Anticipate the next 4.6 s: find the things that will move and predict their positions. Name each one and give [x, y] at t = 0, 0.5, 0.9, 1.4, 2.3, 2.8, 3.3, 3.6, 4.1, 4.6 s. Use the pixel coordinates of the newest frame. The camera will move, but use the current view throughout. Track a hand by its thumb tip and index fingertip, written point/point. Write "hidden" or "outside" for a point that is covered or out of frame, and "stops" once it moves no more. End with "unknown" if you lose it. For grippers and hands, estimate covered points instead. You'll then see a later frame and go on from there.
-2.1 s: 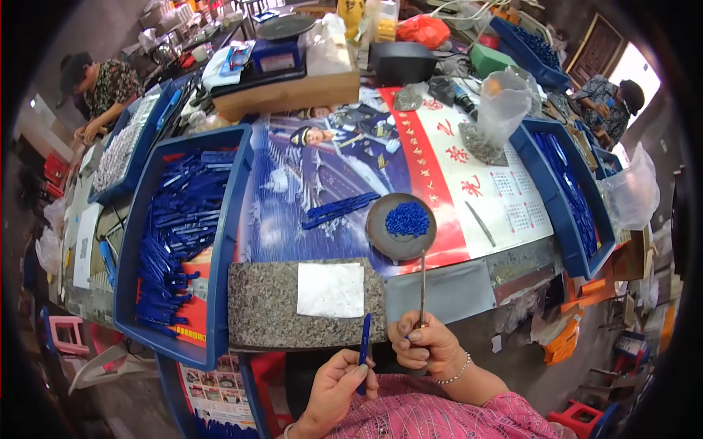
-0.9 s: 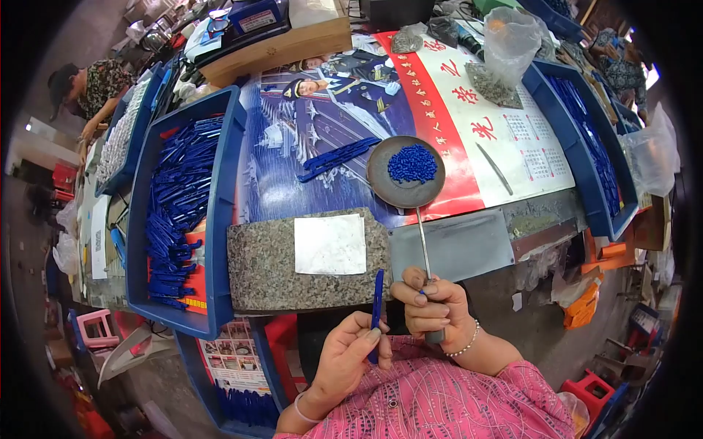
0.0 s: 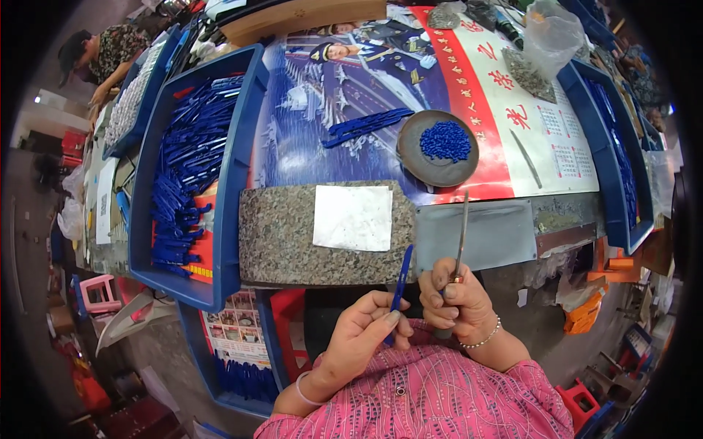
long blue plastic handle: [399, 294] [400, 287] [405, 285] [413, 282] [426, 288] [427, 292] [417, 287] [422, 286] [418, 294] [428, 302]
screwdriver-like metal tool: [458, 264] [466, 279] [454, 299] [440, 319] [437, 312] [433, 304] [431, 315] [432, 314] [429, 303] [462, 281]
tiny blue plastic plug: [442, 292] [421, 307] hidden hidden hidden hidden hidden hidden hidden hidden
left hand: [391, 314]/[403, 304] [398, 323]/[405, 295] [397, 325]/[403, 294] [397, 329]/[404, 299] [402, 333]/[399, 304] [401, 335]/[401, 307] [398, 333]/[393, 303] [398, 331]/[396, 301] [396, 337]/[395, 308] [411, 341]/[408, 314]
right hand: [450, 292]/[441, 284] [425, 309]/[427, 303] [420, 315]/[417, 310] [414, 323]/[413, 315] [416, 320]/[425, 311] [414, 328]/[422, 323] [409, 329]/[412, 319] [410, 323]/[416, 317] [413, 324]/[413, 313] [427, 303]/[430, 291]

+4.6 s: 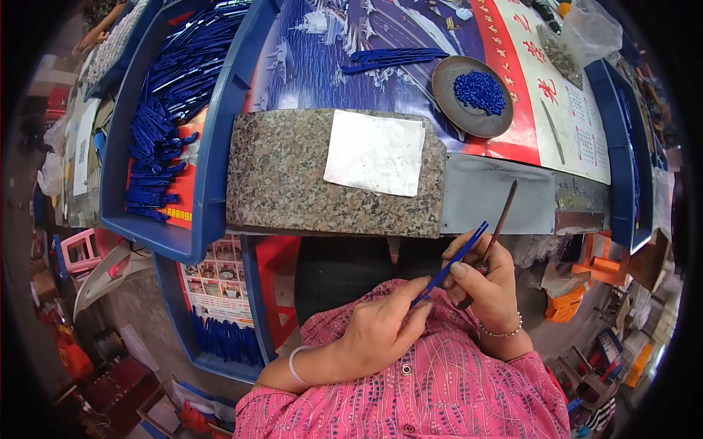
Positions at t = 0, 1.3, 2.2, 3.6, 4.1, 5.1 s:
long blue plastic handle: [450, 264] [458, 240] [371, 234] [385, 237] [373, 256] [386, 281]
screwdriver-like metal tool: [491, 245] [516, 216] [418, 244] [397, 285] [475, 250] [439, 242]
shiny white square sheet: [375, 153] [375, 153] [369, 181] [371, 193] stops
left hand: [425, 308]/[425, 276] [410, 281]/[422, 248] [367, 250]/[391, 246] [385, 249]/[391, 272] [366, 246]/[398, 258] [373, 272]/[395, 303]
right hand: [453, 265]/[452, 252] [484, 232]/[486, 220] [430, 236]/[413, 216] [420, 265]/[402, 241] [442, 255]/[426, 245] [400, 270]/[394, 264]

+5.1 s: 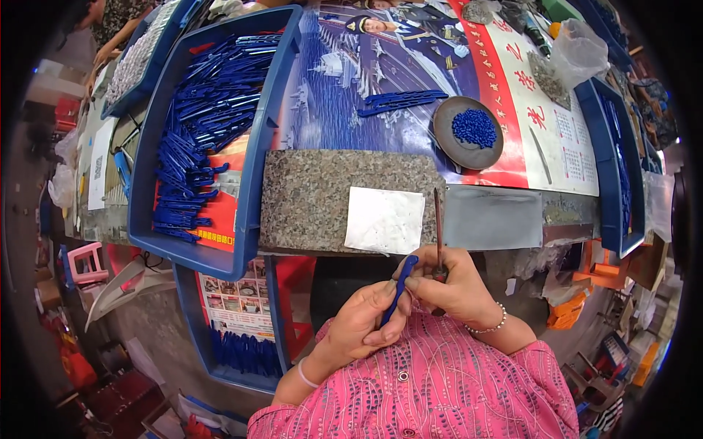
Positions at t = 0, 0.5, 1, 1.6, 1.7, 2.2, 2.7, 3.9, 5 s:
long blue plastic handle: [398, 291] [402, 283] [396, 255] [399, 262] [402, 260] [397, 259] [417, 295] [412, 327] [405, 328]
screwdriver-like metal tool: [439, 258] [439, 253] [499, 262] [431, 285] [437, 269] [467, 243] [469, 258] [457, 277] [448, 277]
left hand: [387, 284]/[405, 308] [392, 280]/[409, 300] [391, 264]/[406, 269] [400, 270]/[403, 273] [400, 265]/[403, 269] [397, 271]/[403, 268] [414, 301]/[420, 287] [421, 306]/[427, 307] [414, 302]/[419, 314]
right hand: [409, 281]/[404, 277] [416, 271]/[407, 271] [487, 254]/[448, 238] [403, 269]/[397, 249] [399, 259]/[396, 242] [427, 246]/[423, 234] [439, 273]/[429, 267] [435, 285]/[426, 289] [428, 283]/[423, 293]

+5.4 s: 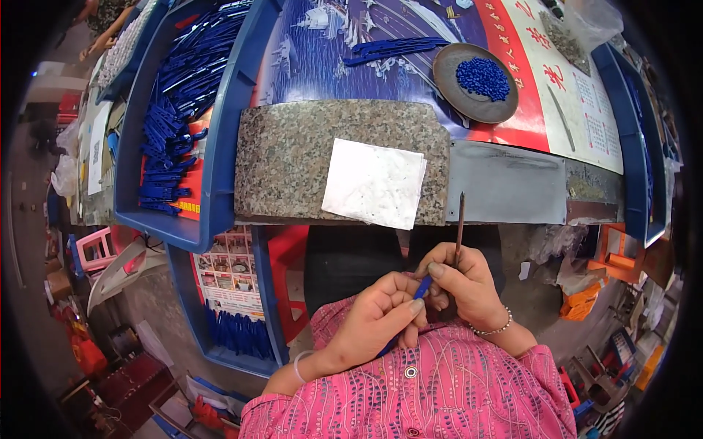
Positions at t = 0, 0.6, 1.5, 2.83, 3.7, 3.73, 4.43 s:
long blue plastic handle: [404, 316] [393, 319] [399, 298] [392, 276] [327, 269] [316, 273] [214, 326]
screwdriver-like metal tool: [458, 254] [452, 253] [458, 254] [479, 204] [418, 251] [408, 248] [354, 293]
left hand: [416, 299]/[419, 296] [407, 290]/[418, 298] [407, 302]/[401, 285] [396, 246]/[413, 259] [287, 296]/[331, 252] [279, 296]/[320, 254] [220, 326]/[217, 325]
right hand: [431, 264]/[423, 273] [423, 264]/[419, 274] [429, 266]/[420, 267] [447, 211]/[428, 211] [386, 272]/[394, 261] [373, 279]/[383, 267] [343, 314]/[344, 304]

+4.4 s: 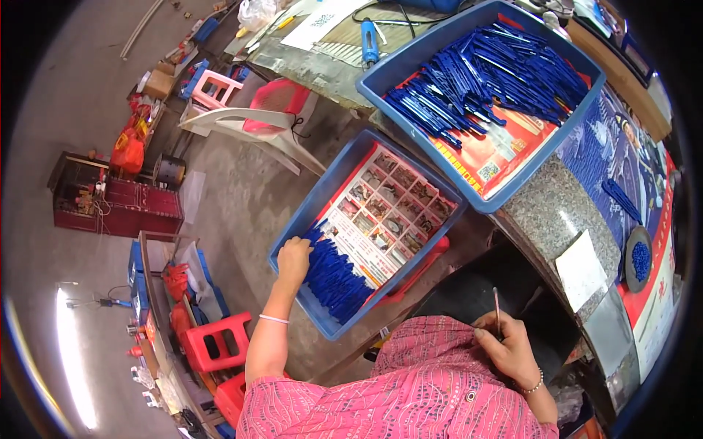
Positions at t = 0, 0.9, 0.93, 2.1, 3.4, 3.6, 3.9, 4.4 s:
long blue plastic handle: hidden hidden hidden hidden [631, 304] [588, 343] [571, 347] [552, 302]
screwdriver-like metal tool: [499, 325] [471, 326] [472, 325] [612, 361] [618, 356] [613, 350] [605, 353] [646, 278]
left hand: [312, 248]/[309, 245] [314, 235]/[316, 232] [315, 235]/[317, 232] [621, 242]/[627, 236] [623, 309]/[630, 294] [577, 349]/[583, 337] [555, 355]/[557, 345] [544, 314]/[546, 314]
right hand: [479, 333]/[481, 326] [463, 337]/[462, 326] [465, 337]/[463, 326] [604, 349]/[603, 345] [608, 345]/[615, 334] [598, 345]/[604, 332] [590, 348]/[592, 339] [638, 284]/[641, 277]

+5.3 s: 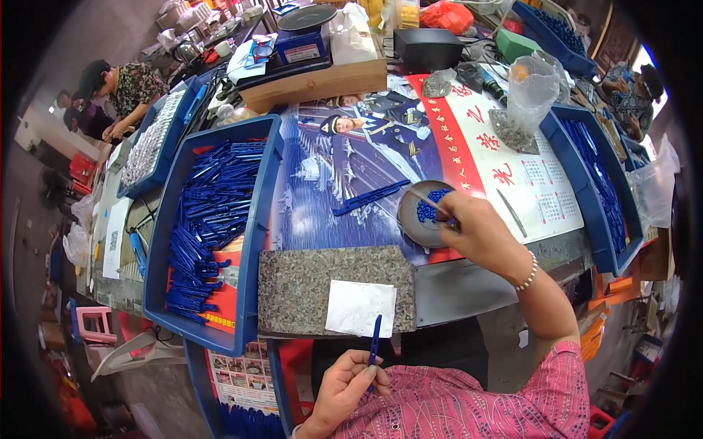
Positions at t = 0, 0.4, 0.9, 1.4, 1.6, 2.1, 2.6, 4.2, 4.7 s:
long blue plastic handle: [373, 350] [392, 337] [394, 339] [394, 339] [393, 337] [392, 329] [401, 329] [415, 338] [410, 336]
screwdriver-like metal tool: [445, 213] [470, 301] [445, 320] [436, 323] [434, 323] [441, 339] [422, 364] [431, 364] [431, 368]
tiny blue plastic plug: hidden [442, 332] [433, 339] [430, 340] [427, 340] [404, 352] hidden hidden hidden
left hand: [370, 369]/[378, 360] [391, 362]/[397, 346] [394, 366]/[397, 345] [394, 368]/[397, 345] [394, 366]/[396, 344] [392, 365]/[395, 347] [396, 371]/[389, 343] [402, 377]/[396, 352] [400, 376]/[398, 350]
right hand: [447, 229]/[448, 220] [443, 338]/[446, 325] [439, 333]/[432, 331] [436, 335]/[431, 334] [434, 335]/[429, 333] [411, 355]/[410, 346] [404, 366]/[400, 354] [413, 372]/[411, 363] [411, 370]/[408, 362]

